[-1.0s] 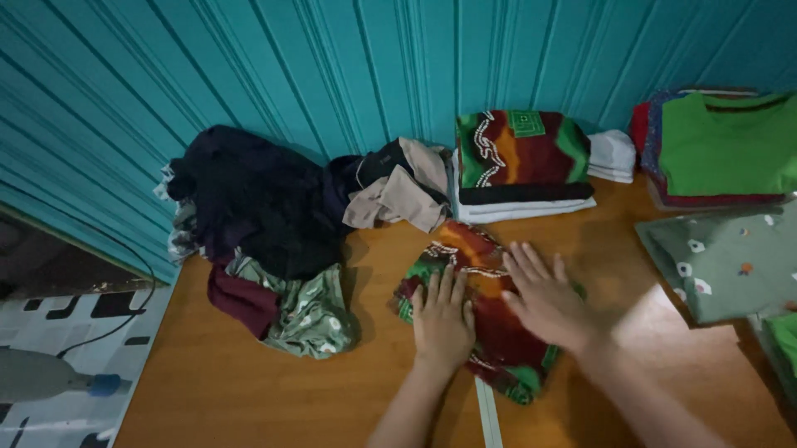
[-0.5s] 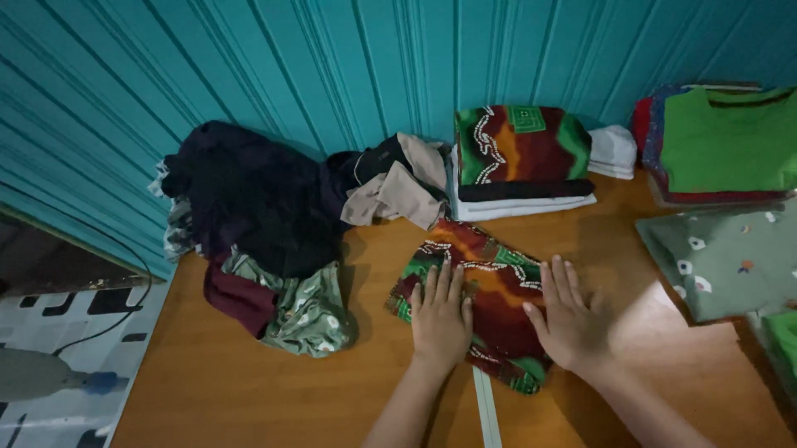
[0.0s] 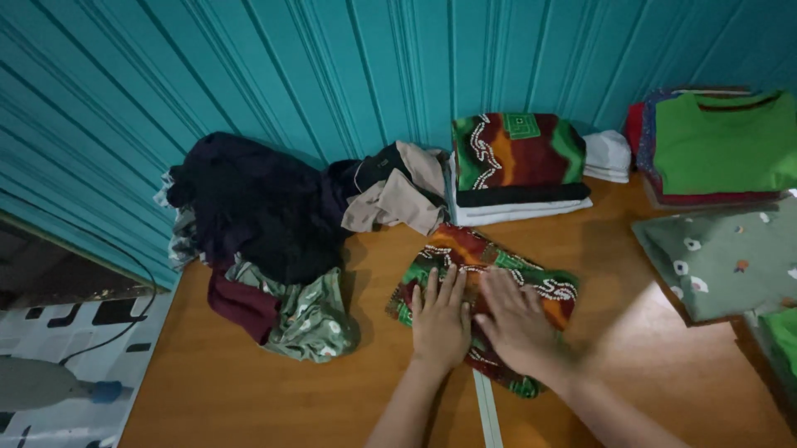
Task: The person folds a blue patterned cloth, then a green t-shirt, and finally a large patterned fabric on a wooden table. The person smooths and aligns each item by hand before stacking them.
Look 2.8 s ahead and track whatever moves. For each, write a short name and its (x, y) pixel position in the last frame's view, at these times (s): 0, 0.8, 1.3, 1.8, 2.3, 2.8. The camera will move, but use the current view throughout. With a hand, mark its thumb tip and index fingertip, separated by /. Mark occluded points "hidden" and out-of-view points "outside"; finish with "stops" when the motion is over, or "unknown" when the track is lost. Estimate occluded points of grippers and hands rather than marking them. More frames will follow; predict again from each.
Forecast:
left hand: (467, 304)/(462, 271) (468, 305)/(463, 271) (471, 308)/(452, 275) (464, 307)/(455, 273) (481, 320)/(471, 279) (481, 344)/(452, 304)
right hand: (477, 313)/(484, 273) (516, 309)/(533, 268) (504, 319)/(528, 288) (480, 307)/(497, 265) (494, 313)/(508, 274) (488, 311)/(501, 271)

